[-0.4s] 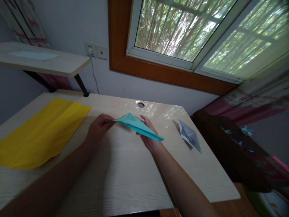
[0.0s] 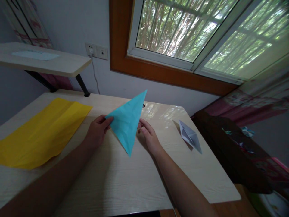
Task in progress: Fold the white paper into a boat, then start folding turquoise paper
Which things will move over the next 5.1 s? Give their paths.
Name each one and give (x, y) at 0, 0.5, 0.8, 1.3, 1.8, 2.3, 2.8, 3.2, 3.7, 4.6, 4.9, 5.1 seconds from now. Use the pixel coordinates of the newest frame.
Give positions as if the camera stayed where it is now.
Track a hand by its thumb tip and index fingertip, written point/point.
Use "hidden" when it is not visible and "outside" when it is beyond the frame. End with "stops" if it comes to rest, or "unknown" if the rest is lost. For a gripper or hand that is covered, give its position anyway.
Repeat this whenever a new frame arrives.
folded turquoise paper triangle: (127, 121) (135, 131) (134, 130) (135, 129) stops
left hand: (113, 118)/(110, 119) (121, 126)/(120, 128) (121, 126)/(120, 116) (121, 127)/(121, 119) (121, 127)/(120, 118) (121, 127)/(121, 118) (121, 127)/(121, 119) (122, 131)/(123, 120) (122, 131)/(123, 121) (122, 130)/(123, 122) (122, 129)/(122, 121) (121, 127)/(121, 119)
right hand: (142, 127)/(138, 119) (141, 125)/(138, 122) (138, 128)/(138, 121) (147, 123)/(139, 120) unknown

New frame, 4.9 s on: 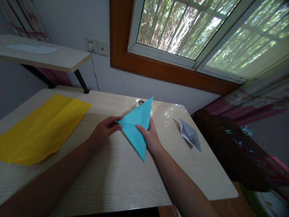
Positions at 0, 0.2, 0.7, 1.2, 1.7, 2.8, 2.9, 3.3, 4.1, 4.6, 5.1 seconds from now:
folded turquoise paper triangle: (138, 127) (138, 126) (138, 126) (136, 124) (136, 124) (135, 127) (135, 128) (133, 126) (131, 125) stops
left hand: (122, 126)/(122, 118) (121, 124)/(121, 116) (120, 123)/(120, 118) (118, 121)/(118, 118) (117, 120)/(117, 117) (121, 123)/(119, 118) (120, 123)/(119, 119) (118, 120)/(116, 118) (119, 121)/(117, 113) (120, 121)/(121, 122) (120, 120)/(121, 123)
right hand: (138, 126)/(143, 117) (138, 126)/(144, 117) (137, 126)/(144, 117) (148, 120)/(141, 118) (143, 122)/(140, 119) (138, 125)/(137, 123) (138, 126)/(135, 124) (140, 124)/(139, 126) (141, 123)/(142, 128) (139, 124)/(139, 128) (138, 125)/(139, 130)

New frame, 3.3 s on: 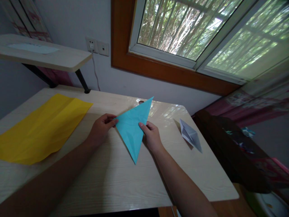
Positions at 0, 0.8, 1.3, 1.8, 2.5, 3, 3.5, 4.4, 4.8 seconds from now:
folded turquoise paper triangle: (134, 126) (132, 125) (130, 126) (130, 126) (128, 123) (130, 122) (133, 121) (127, 128) (122, 131)
left hand: (118, 120)/(116, 118) (120, 121)/(118, 113) (121, 120)/(122, 122) (120, 120)/(122, 123) (120, 120)/(121, 120) (120, 120)/(122, 121) (120, 120)/(120, 120) stops
right hand: (140, 124)/(140, 126) (141, 123)/(142, 128) (140, 124)/(140, 128) (139, 125)/(139, 130) (136, 127)/(136, 130) (140, 124)/(139, 128) (142, 123)/(142, 125) (137, 127)/(138, 130) (134, 129)/(135, 133)

